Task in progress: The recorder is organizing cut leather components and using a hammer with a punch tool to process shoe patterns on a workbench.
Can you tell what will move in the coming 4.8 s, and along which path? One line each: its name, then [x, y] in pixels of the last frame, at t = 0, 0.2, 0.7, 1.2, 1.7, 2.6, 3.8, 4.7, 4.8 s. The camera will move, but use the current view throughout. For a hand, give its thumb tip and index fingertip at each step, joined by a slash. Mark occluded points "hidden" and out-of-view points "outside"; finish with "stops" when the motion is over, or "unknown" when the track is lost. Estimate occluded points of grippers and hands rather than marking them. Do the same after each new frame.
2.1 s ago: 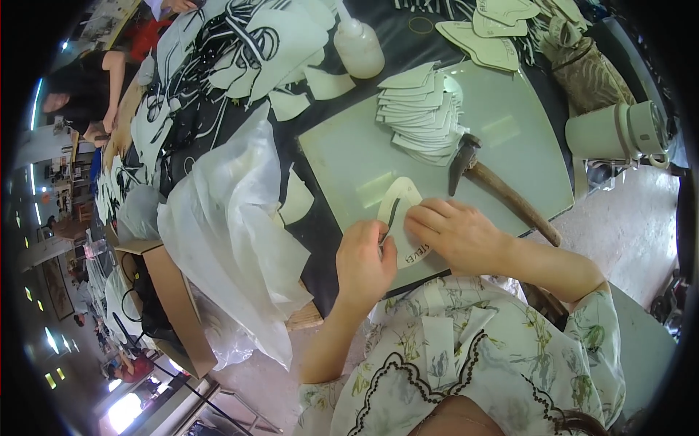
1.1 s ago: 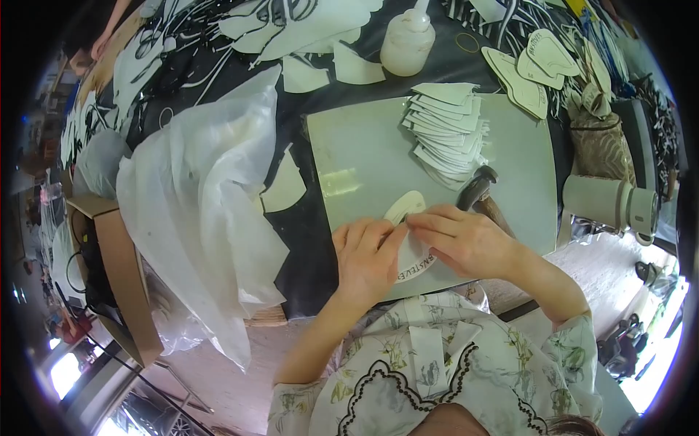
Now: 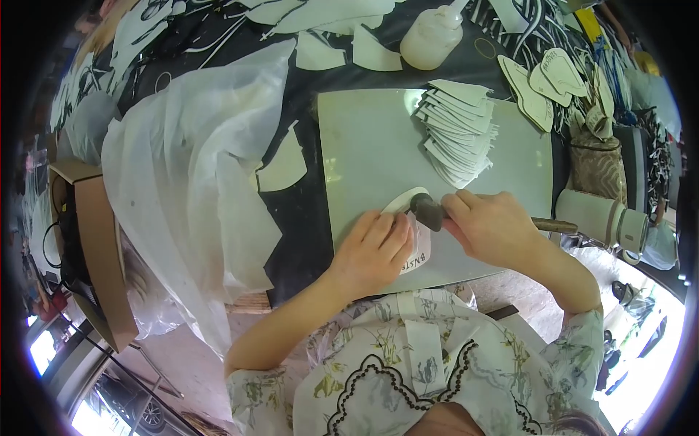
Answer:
wooden-handled hammer: [464, 218] [464, 219] [460, 224] [461, 222] [460, 222] [459, 225] [451, 238] [439, 239] [440, 240]
left hand: [400, 245]/[406, 228] [400, 245]/[407, 228] [388, 238]/[393, 222] [394, 243]/[400, 223] [400, 248]/[401, 225] [391, 247]/[399, 231] [381, 257]/[383, 238] [380, 264]/[379, 252] [379, 264]/[376, 252]
right hand: [442, 222]/[457, 209] [441, 225]/[456, 211] [440, 232]/[451, 218] [441, 229]/[454, 216] [435, 231]/[451, 218] [430, 233]/[447, 221] [434, 247]/[442, 234] [421, 252]/[430, 237] [418, 254]/[429, 239]

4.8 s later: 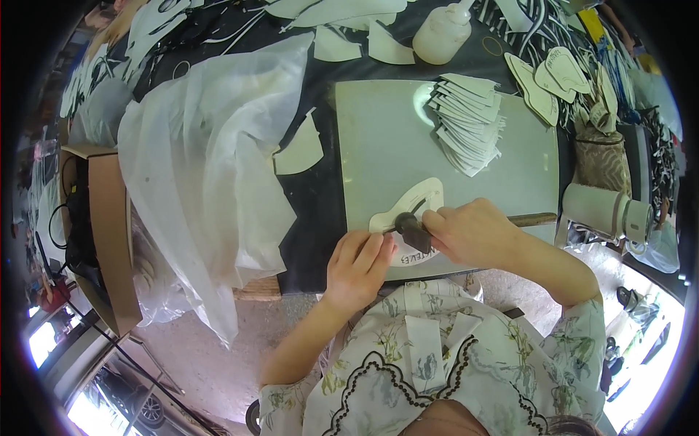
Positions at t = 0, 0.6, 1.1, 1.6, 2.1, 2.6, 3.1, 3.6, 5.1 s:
wooden-handled hammer: [450, 228] [437, 235] [442, 225] [467, 220] [472, 223] [477, 209] [461, 206] [461, 208] [480, 190]
white leather piece with dark edge: [414, 231] [411, 231] [412, 233] [415, 231] [413, 231] [411, 219] [414, 217] [413, 218] [294, 147]
left hand: [390, 250]/[388, 237] [391, 246]/[379, 239] [392, 246]/[381, 235] [384, 246]/[387, 234] [382, 244]/[385, 232] [427, 223]/[408, 226] [428, 224]/[412, 225] [422, 225]/[404, 232] [285, 167]/[264, 150]
right hand: [429, 241]/[440, 225] [420, 246]/[429, 233] [426, 229]/[437, 216] [446, 218]/[462, 207] [445, 220]/[458, 209] [462, 192]/[450, 187] [450, 180]/[443, 200] [446, 179]/[440, 202] [457, 187]/[462, 184]

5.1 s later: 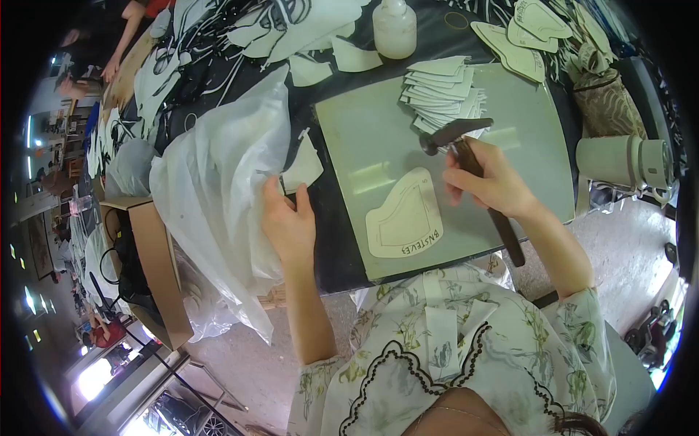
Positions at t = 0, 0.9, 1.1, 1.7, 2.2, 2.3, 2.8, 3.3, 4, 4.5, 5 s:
wooden-handled hammer: [473, 169] [498, 179] [492, 185] [461, 201] [463, 202] [463, 202] [463, 203] [446, 210] [448, 213] [463, 202] [475, 194]
white leather piece with dark edge: [439, 66] [456, 62] [457, 64] [415, 213] [419, 214] [419, 215] [419, 216] [411, 223] [414, 226] [413, 222] [416, 216]
left hand: [297, 185]/[277, 175] [447, 86]/[433, 62] [442, 80]/[433, 64] [403, 220]/[393, 214] [404, 222]/[393, 218] [405, 221]/[394, 218] [404, 223]/[392, 219] [389, 230]/[379, 231] [393, 234]/[379, 238] [402, 224]/[395, 220] [409, 218]/[413, 201]
right hand: [448, 172]/[454, 168] [480, 181]/[484, 176] [477, 186]/[479, 179] [445, 191]/[445, 202] [445, 192]/[443, 197] [445, 191]/[444, 198] [446, 191]/[446, 201] [429, 210]/[428, 207] [430, 212]/[429, 206] [437, 211]/[455, 200] [450, 205]/[465, 192]

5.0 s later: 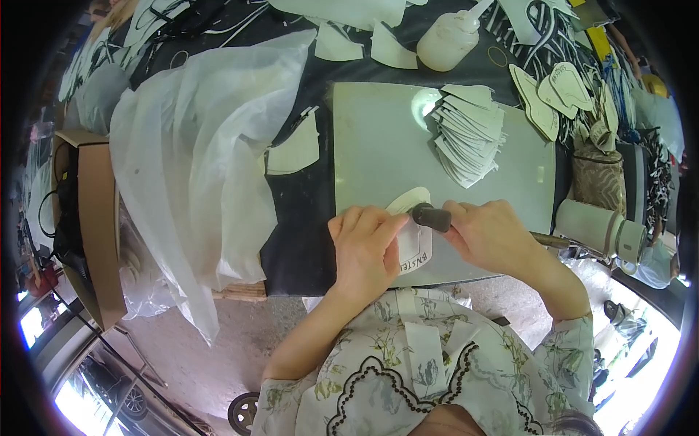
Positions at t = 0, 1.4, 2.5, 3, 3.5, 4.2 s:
wooden-handled hammer: [467, 226] [463, 223] [461, 231] [457, 230] [451, 237] [445, 239]
left hand: [393, 233]/[403, 218] [394, 242]/[401, 225] [394, 241]/[399, 230] [392, 239]/[397, 230] [393, 249]/[395, 237] [385, 262]/[390, 241]
right hand: [439, 230]/[457, 221] [443, 227]/[454, 214] [430, 232]/[449, 223] [430, 232]/[451, 223] [426, 239]/[444, 230] [427, 246]/[437, 232]

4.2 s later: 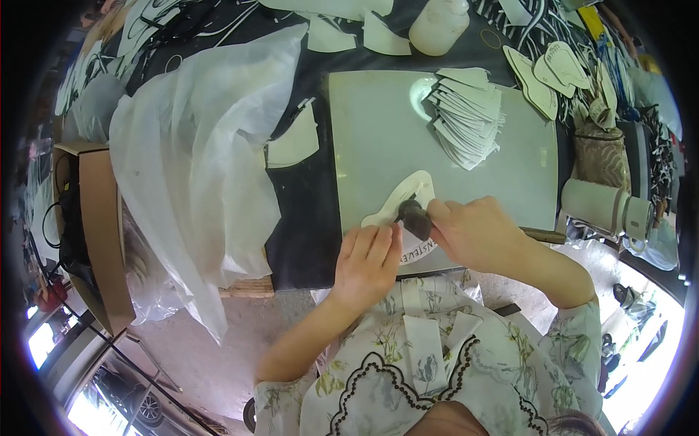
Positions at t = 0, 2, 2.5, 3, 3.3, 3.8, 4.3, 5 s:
wooden-handled hammer: [451, 223] [464, 218] [464, 207] [481, 186] [462, 202] [457, 200] [455, 196] [477, 199]
white leather piece with dark edge: [410, 229] [407, 233] [407, 227] [407, 227] [411, 224] [410, 212] [290, 137] [302, 135]
left hand: [392, 250]/[395, 229] [377, 241]/[370, 231] [371, 228]/[362, 227] [368, 225]/[360, 228] [425, 217]/[399, 219] [422, 217]/[405, 221] [283, 138]/[274, 150] [448, 77]/[433, 64]
right hand: [433, 232]/[442, 216] [444, 227]/[450, 212] [445, 211]/[454, 198] [455, 176]/[460, 184] [449, 175]/[445, 201] [441, 177]/[434, 195] [444, 172]/[438, 194] [468, 185]/[456, 197]

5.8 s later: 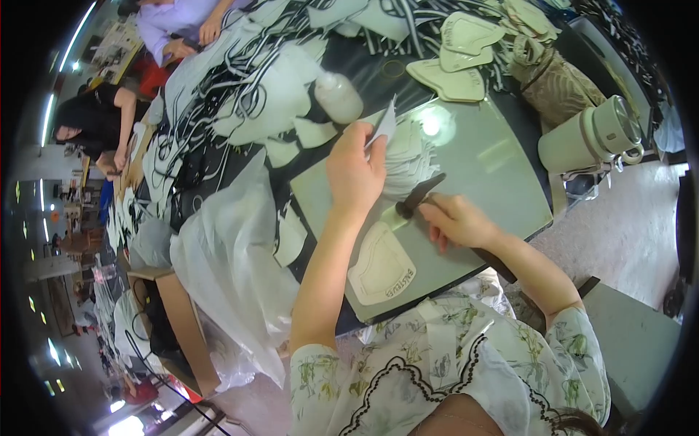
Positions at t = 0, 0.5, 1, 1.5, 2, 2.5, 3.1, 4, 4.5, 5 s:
wooden-handled hammer: [443, 218] [428, 237] [428, 236] [426, 236] [411, 243] [409, 243] [429, 232] [429, 223] [432, 226] [427, 230]
white leather piece with dark edge: [382, 129] [386, 261] [386, 261] [387, 261] [382, 270] [384, 269] [391, 263] [398, 258] stops
left hand: [383, 144]/[372, 134] [389, 273]/[365, 256] [383, 271]/[362, 250] [384, 271]/[363, 254] [373, 274]/[354, 262] [375, 272]/[363, 254] [386, 287]/[384, 273] [394, 261]/[387, 246] [389, 260]/[381, 249] [391, 262]/[387, 252]
right hand: [422, 208]/[427, 222] [409, 216]/[414, 237] [407, 222]/[412, 238] [405, 225]/[411, 240] [389, 242]/[393, 247] [388, 241]/[394, 242] [404, 248]/[418, 234] [410, 238]/[421, 223] [418, 237]/[424, 224] [405, 243]/[418, 228]

